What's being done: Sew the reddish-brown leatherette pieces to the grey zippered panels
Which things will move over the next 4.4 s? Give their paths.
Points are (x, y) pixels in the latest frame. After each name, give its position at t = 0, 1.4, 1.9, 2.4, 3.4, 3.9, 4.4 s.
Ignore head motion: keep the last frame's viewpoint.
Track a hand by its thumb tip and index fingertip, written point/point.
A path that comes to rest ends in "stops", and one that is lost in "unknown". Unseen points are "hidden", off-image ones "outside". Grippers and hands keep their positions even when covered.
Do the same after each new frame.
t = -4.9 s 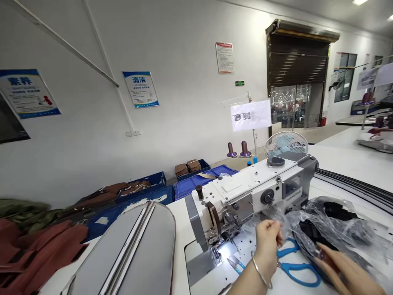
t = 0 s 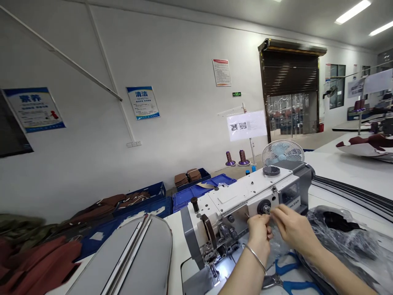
left hand: (272, 214)/(268, 218) (269, 214)/(267, 217) (262, 217)/(260, 218) (263, 219)/(261, 219) (263, 220)/(260, 220) (263, 217)/(263, 223) (262, 218)/(263, 225)
right hand: (275, 213)/(270, 211) (276, 212)/(270, 212) (271, 179)/(278, 184) unknown

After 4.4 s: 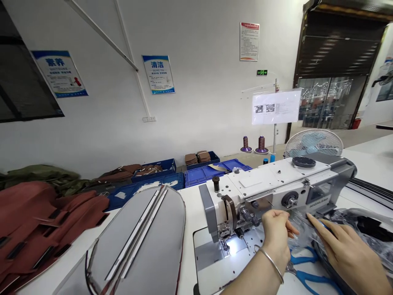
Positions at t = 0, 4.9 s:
grey zippered panel with reddish-brown leatherette: (130, 252) (178, 283)
left hand: (289, 208)/(289, 216) (231, 278)/(231, 257)

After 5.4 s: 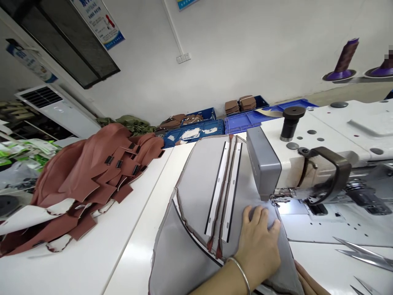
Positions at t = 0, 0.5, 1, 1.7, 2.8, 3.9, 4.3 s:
grey zippered panel with reddish-brown leatherette: (215, 239) (216, 233) (216, 229) (218, 220) (218, 208) (218, 199) (219, 199)
left hand: (278, 242)/(280, 225) (273, 229)/(278, 213) (282, 237)/(280, 221) (275, 225)/(278, 213) (276, 225)/(282, 217) (272, 216)/(277, 213) (276, 217)/(276, 220)

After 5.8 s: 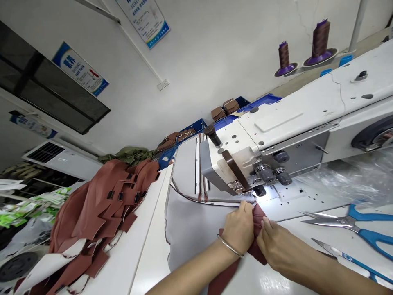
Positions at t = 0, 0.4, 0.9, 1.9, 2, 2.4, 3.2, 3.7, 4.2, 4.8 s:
left hand: (251, 216)/(253, 212) (254, 220)/(256, 214) (253, 208)/(257, 209) (252, 207)/(254, 211) (252, 208)/(254, 211) (252, 204)/(253, 208) (253, 207)/(256, 214) (252, 208)/(250, 207) (253, 222)/(256, 223) (253, 221)/(256, 221)
right hand: (268, 246)/(260, 238) (267, 249)/(254, 234) (264, 235)/(249, 219) (265, 239)/(253, 225) (265, 238)/(253, 224) (261, 232)/(251, 221) (260, 233)/(249, 220) (257, 228)/(249, 217) (256, 247)/(249, 235) (258, 245)/(248, 229)

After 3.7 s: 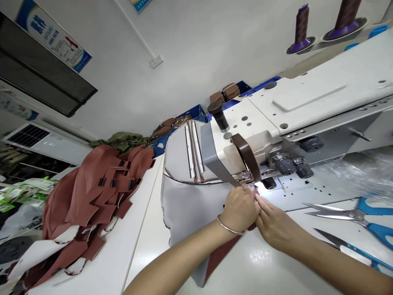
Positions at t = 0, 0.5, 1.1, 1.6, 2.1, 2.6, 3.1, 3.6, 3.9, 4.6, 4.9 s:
grey zippered panel with reddish-brown leatherette: (200, 193) (201, 197) (199, 197) (199, 196) (197, 198) (196, 195) (195, 193) (195, 190) (193, 190) (194, 191) (192, 189)
left hand: (254, 198)/(251, 198) (255, 213)/(257, 214) (255, 212)/(258, 212) (253, 213)/(255, 207) (251, 215)/(258, 197) (253, 206)/(259, 208) (250, 198)/(253, 201) (254, 198)/(253, 203) (251, 195)/(253, 198) (255, 204)/(257, 203) (255, 203)/(255, 203)
right hand: (257, 218)/(250, 207) (256, 237)/(249, 225) (258, 235)/(249, 220) (256, 228)/(248, 215) (259, 232)/(249, 220) (258, 227)/(249, 218) (255, 220)/(247, 208) (256, 220)/(247, 207) (255, 215)/(248, 203) (262, 226)/(251, 210) (262, 221)/(251, 206)

